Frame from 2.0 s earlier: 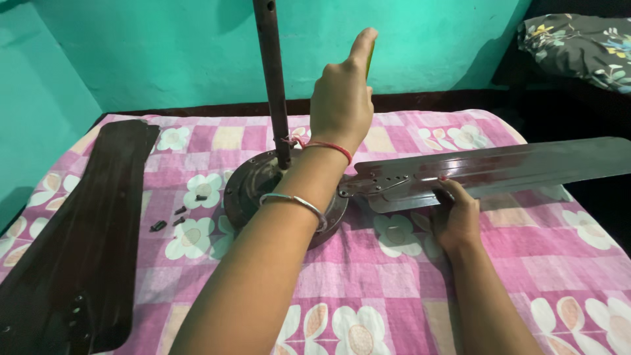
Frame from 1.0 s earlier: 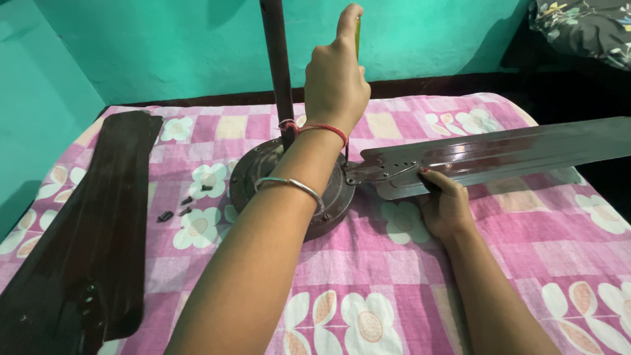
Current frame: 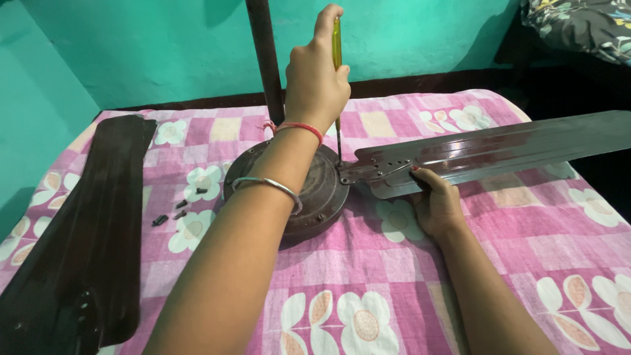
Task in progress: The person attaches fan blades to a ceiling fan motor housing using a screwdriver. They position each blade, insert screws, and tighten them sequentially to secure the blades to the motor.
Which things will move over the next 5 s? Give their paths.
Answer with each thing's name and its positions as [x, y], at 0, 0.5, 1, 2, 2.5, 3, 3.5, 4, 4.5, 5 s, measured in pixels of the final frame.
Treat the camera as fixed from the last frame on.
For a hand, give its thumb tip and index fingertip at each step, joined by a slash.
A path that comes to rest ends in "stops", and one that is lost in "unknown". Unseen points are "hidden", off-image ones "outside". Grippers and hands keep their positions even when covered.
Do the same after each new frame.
yellow-handled screwdriver: [337, 79] [344, 88] [411, 235] [371, 259] stops
glossy brown fan blade: [488, 152] [491, 146] [496, 146] [499, 151] [503, 155] [490, 153] stops
left hand: [343, 67]/[339, 9] [358, 83]/[348, 13] [398, 252]/[418, 226] unknown
right hand: [417, 168]/[412, 164] [418, 164]/[404, 163] [428, 164]/[415, 163] [419, 170]/[421, 164] [424, 171]/[490, 173] [354, 149]/[408, 91] [199, 188]/[184, 147] [219, 196]/[207, 186] [221, 201]/[218, 197] [199, 195]/[192, 188]

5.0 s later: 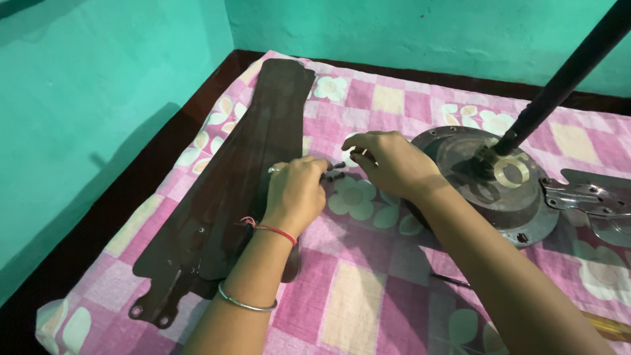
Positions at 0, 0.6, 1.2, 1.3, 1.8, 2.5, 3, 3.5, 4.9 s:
yellow-handled screwdriver: [588, 319] [588, 319] [588, 319] [617, 312] outside outside outside outside outside
small dark screw: [359, 154] [375, 161] [581, 203] [593, 196] [563, 190] [527, 182] [525, 182] [520, 181] hidden
left hand: [317, 181]/[329, 172] [361, 182]/[372, 144] [492, 267]/[502, 259] [530, 296]/[537, 288] [620, 231]/outside outside outside outside outside
right hand: [355, 158]/[348, 147] [381, 173]/[373, 153] [582, 211]/[582, 194] [600, 209]/[602, 189] [614, 201]/[630, 183] [540, 194]/[534, 178] [537, 194]/[537, 178] [531, 194]/[527, 176] [528, 188]/[526, 171]

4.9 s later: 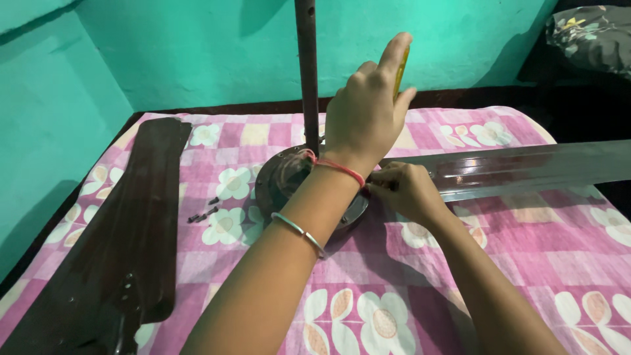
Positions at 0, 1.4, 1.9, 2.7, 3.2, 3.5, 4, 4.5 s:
yellow-handled screwdriver: [397, 87] [391, 88] [398, 79] [401, 72] [402, 68] hidden hidden hidden
left hand: [407, 93]/[403, 35] [408, 87]/[402, 35] [409, 84]/[410, 27] [401, 83]/[404, 27] [409, 80]/[405, 32] [404, 79]/[399, 28] stops

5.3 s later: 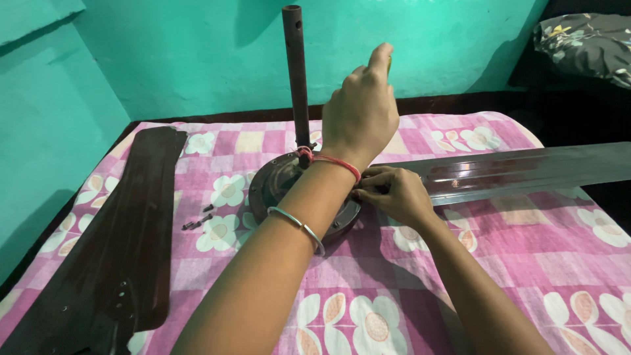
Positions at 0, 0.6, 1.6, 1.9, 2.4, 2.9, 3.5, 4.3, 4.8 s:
yellow-handled screwdriver: [388, 71] [388, 82] [396, 80] [398, 80] hidden hidden [395, 76] [393, 81] [392, 83]
left hand: [392, 88]/[385, 48] [395, 90]/[396, 50] [391, 88]/[396, 43] [399, 91]/[405, 49] [389, 90]/[396, 48] [389, 90]/[394, 45] [396, 93]/[392, 48] stops

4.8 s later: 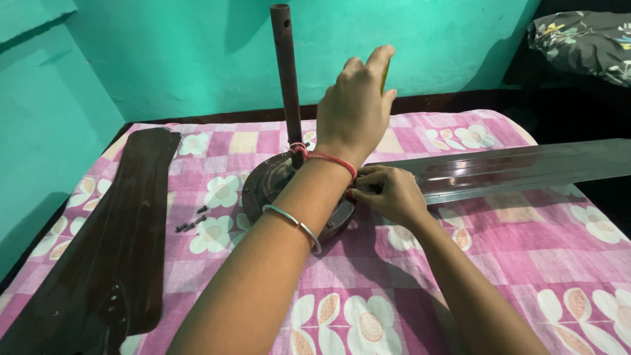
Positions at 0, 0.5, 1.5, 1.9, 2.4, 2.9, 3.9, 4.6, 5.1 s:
yellow-handled screwdriver: [384, 83] [381, 88] [384, 69] [385, 71] [385, 73] [380, 81] [372, 97] [371, 87] [371, 86]
left hand: [388, 94]/[386, 49] [390, 97]/[387, 49] [384, 91]/[382, 45] [386, 87]/[378, 45] [389, 85]/[386, 46] [380, 87]/[376, 45] [381, 95]/[376, 48] [379, 88]/[375, 41] [381, 87]/[378, 41]
right hand: [352, 195]/[353, 183] [352, 194]/[352, 183] [352, 195]/[353, 182] [352, 195]/[353, 182] [353, 195]/[353, 183] [352, 195]/[354, 182] [457, 178]/[529, 201] [405, 180]/[397, 175] [405, 180]/[394, 176]

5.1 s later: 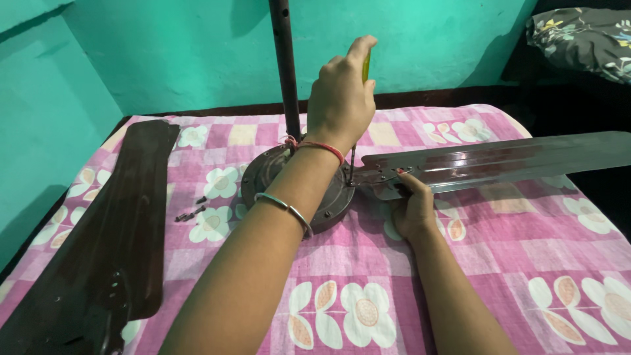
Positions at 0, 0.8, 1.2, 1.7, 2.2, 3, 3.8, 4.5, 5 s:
yellow-handled screwdriver: [365, 79] [364, 84] [365, 86] [367, 79] [383, 71] [372, 84] [366, 88] [367, 86] [374, 86]
left hand: [374, 80]/[372, 34] [378, 82]/[373, 41] [375, 85]/[370, 41] [376, 84]/[368, 38] [386, 82]/[388, 37] [382, 82]/[380, 42] [377, 79]/[373, 41] [376, 80]/[366, 41] [384, 84]/[379, 45]

